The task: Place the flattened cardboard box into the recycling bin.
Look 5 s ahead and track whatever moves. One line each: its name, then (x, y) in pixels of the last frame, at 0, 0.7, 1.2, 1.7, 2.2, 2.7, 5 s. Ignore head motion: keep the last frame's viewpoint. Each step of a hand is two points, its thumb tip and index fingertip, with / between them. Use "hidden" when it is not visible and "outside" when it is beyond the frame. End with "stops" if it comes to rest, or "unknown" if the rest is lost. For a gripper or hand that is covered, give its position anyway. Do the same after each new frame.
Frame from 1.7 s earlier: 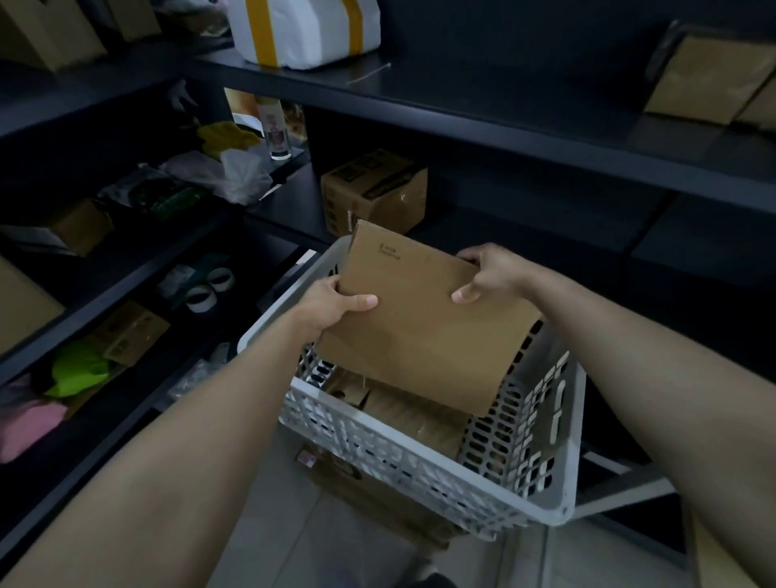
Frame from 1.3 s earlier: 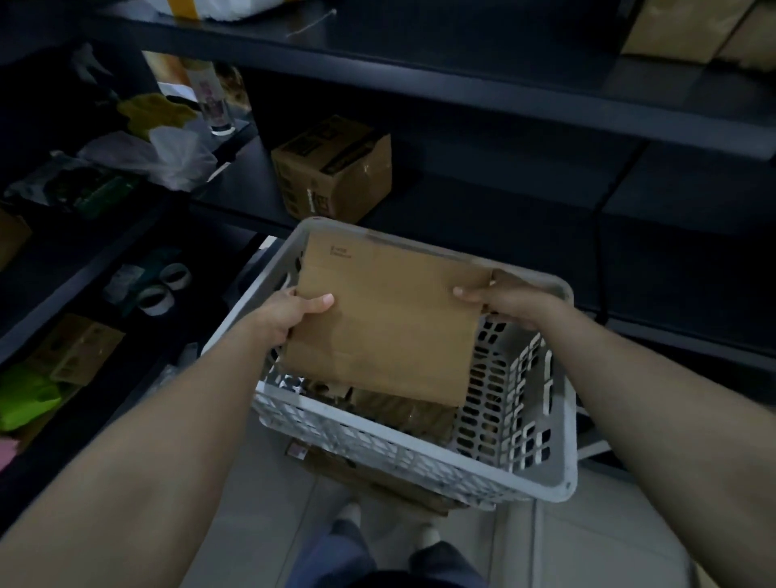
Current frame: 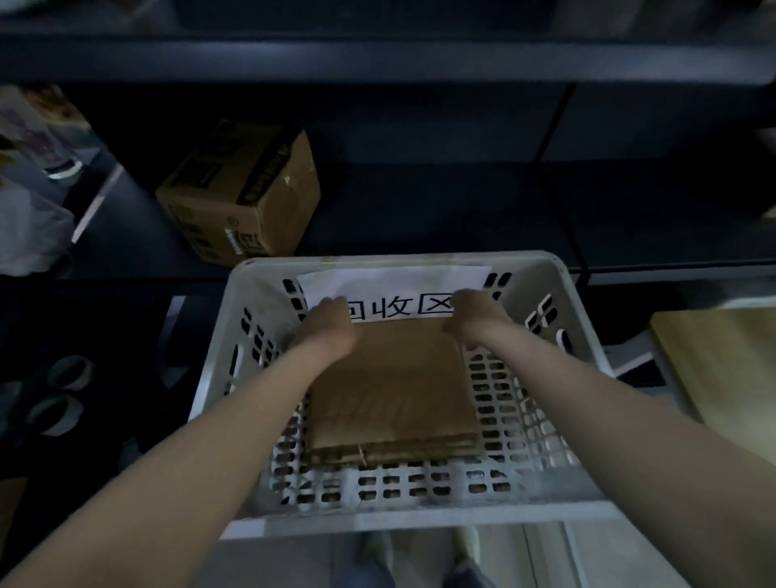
left hand: (355, 321)/(348, 315) outside unknown
right hand: (456, 319)/(455, 317) outside unknown

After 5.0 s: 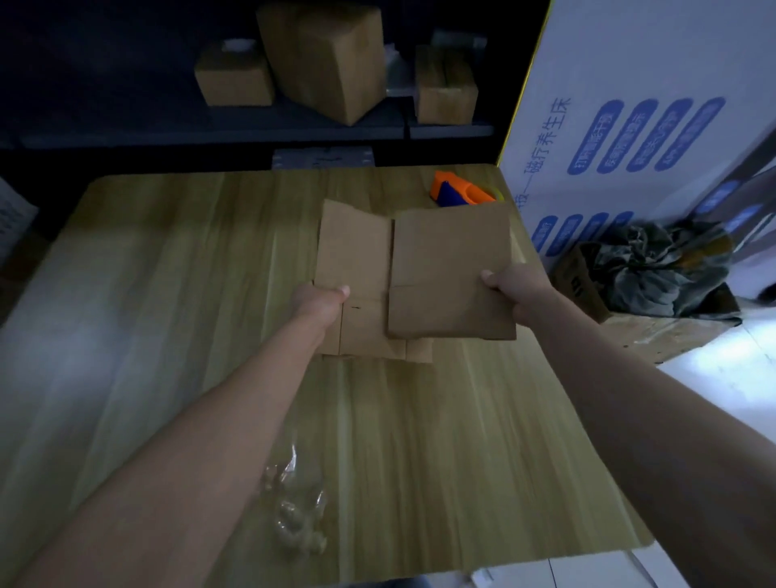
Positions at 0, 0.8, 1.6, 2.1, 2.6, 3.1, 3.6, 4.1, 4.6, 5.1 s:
small flattened cardboard box with tape strip: (451, 273) outside outside outside outside outside outside outside outside outside
small flattened cardboard box with slotted flaps: (361, 281) outside outside outside outside outside outside outside outside outside
left hand: (350, 285)/(320, 286) outside outside outside outside outside outside outside outside outside
right hand: (479, 278)/(484, 281) outside outside outside outside outside outside outside outside outside

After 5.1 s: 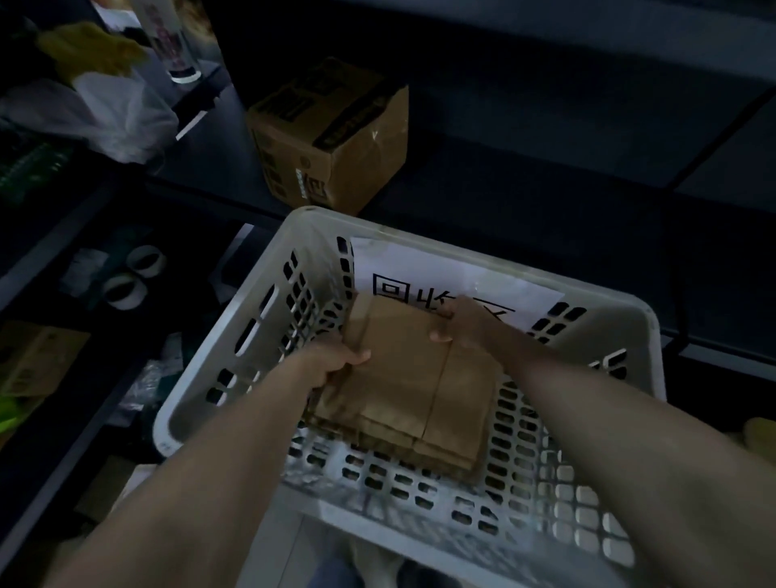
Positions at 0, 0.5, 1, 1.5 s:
small flattened cardboard box with tape strip: (415, 378) (417, 369) (415, 366) (419, 363)
small flattened cardboard box with slotted flaps: (390, 432) (398, 420) stops
left hand: (381, 351)/(357, 347) (383, 341)/(355, 330) (378, 343)/(351, 327) (379, 325)/(352, 300)
right hand: (436, 335)/(433, 325) (463, 358)/(471, 360) (465, 360)/(469, 360) (493, 350)/(486, 350)

